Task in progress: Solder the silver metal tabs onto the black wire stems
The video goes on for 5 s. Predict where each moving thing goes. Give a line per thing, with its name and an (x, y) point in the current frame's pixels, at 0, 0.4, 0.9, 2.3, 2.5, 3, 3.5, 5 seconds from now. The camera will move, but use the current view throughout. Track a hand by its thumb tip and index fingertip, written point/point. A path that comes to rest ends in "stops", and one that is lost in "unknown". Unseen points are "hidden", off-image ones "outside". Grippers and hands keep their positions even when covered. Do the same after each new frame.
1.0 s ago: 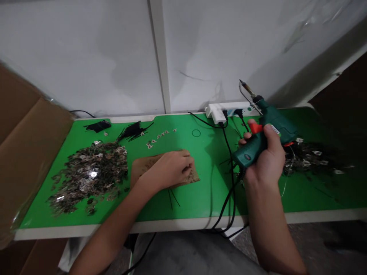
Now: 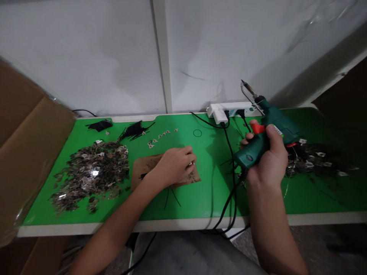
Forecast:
green soldering gun: (276, 125) (274, 124) (275, 125) (274, 125) (274, 125) (275, 123) (274, 123) (267, 127)
silver metal tab: hidden hidden (178, 172) hidden hidden hidden (194, 169) (194, 169)
left hand: (192, 163)/(191, 164) (174, 164)/(177, 167) (178, 173)/(179, 178) (195, 173)/(191, 174) (196, 172)/(193, 173) (193, 169)/(192, 171) (175, 162)/(177, 164) (173, 171)/(176, 173)
right hand: (269, 124)/(263, 125) (268, 124)/(262, 125) (269, 123)/(264, 125) (267, 125)/(263, 125) (268, 125)/(263, 125) (267, 123)/(264, 124) (266, 124)/(260, 124) (261, 126)/(255, 125)

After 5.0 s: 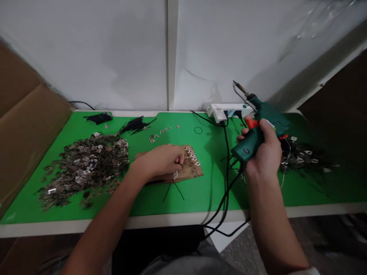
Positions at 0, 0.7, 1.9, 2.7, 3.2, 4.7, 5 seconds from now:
green soldering gun: (268, 120) (238, 120) (223, 126) (229, 124) (229, 123) (237, 123) (246, 120)
silver metal tab: hidden (191, 151) (201, 147) (206, 142) (203, 138) hidden hidden
left hand: (176, 165)/(179, 166) (193, 151)/(196, 153) (204, 146)/(199, 151) (205, 144)/(205, 146) (203, 139)/(201, 140) (197, 161)/(195, 167) (197, 171)/(194, 175)
right hand: (262, 119)/(256, 119) (221, 126)/(225, 122) (204, 139)/(208, 131) (208, 136)/(212, 128) (209, 136)/(213, 128) (216, 130)/(220, 128) (226, 127)/(230, 124)

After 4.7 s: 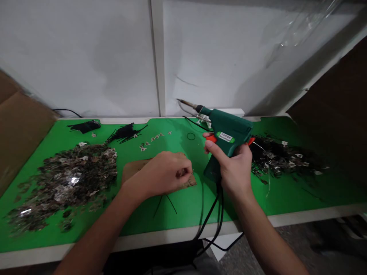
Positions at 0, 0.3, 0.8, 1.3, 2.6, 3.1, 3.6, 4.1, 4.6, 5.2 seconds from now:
green soldering gun: (226, 132) (235, 129) (234, 129) (234, 130) (231, 131) stops
left hand: (188, 171)/(187, 178) (190, 181)/(186, 185) (191, 181)/(189, 184) (195, 180)/(191, 180) (190, 172)/(191, 173) (199, 177)/(195, 177) (195, 181)/(190, 180) (183, 174)/(185, 176) (163, 175)/(168, 176) (173, 166)/(172, 167)
right hand: (206, 140)/(210, 137) (215, 136)/(219, 133) (213, 135)/(218, 133) (214, 136)/(218, 133) (212, 137)/(217, 133) stops

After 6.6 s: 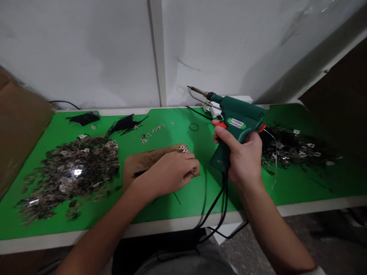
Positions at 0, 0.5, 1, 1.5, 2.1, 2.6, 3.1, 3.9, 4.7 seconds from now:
left hand: (191, 172)/(195, 176) (192, 171)/(191, 174) (195, 171)/(193, 174) (195, 172)/(194, 172) (194, 168)/(192, 170) (197, 172)/(195, 173) (197, 173)/(195, 173) (183, 159)/(183, 164) (142, 169)/(143, 175)

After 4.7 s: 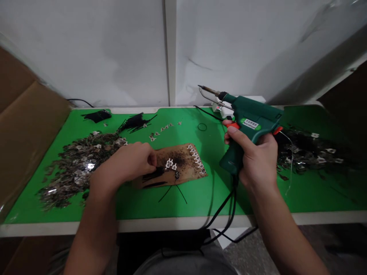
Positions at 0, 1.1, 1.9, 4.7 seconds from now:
green soldering gun: (252, 118) (279, 149) (225, 196) (255, 243)
left hand: (150, 167)/(152, 173) (242, 210)/(230, 191) (192, 223)/(194, 214) (155, 181)/(154, 188)
right hand: (228, 124)/(233, 122) (244, 164)/(242, 157) (233, 225)/(228, 221) (234, 246)/(233, 260)

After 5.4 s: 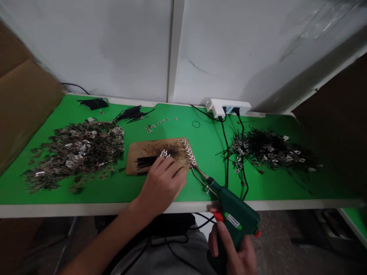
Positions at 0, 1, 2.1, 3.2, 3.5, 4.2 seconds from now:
green soldering gun: (236, 216) (239, 209) (238, 213) (242, 208) (235, 204) (235, 204)
silver metal tab: (194, 164) (194, 164) (194, 164) (197, 178) stops
black wire stem: (188, 167) (188, 165) (189, 164) (191, 178) (186, 177) (186, 177)
left hand: (185, 170)/(186, 172) (183, 166)/(186, 168) (183, 165)/(187, 167) (186, 176)/(188, 179) (181, 165)/(182, 169) (150, 160)/(150, 167)
right hand: (218, 218)/(217, 220) (224, 216)/(223, 222) (221, 218)/(219, 223) (222, 210)/(222, 211) (218, 207)/(217, 210) (217, 208)/(217, 213)

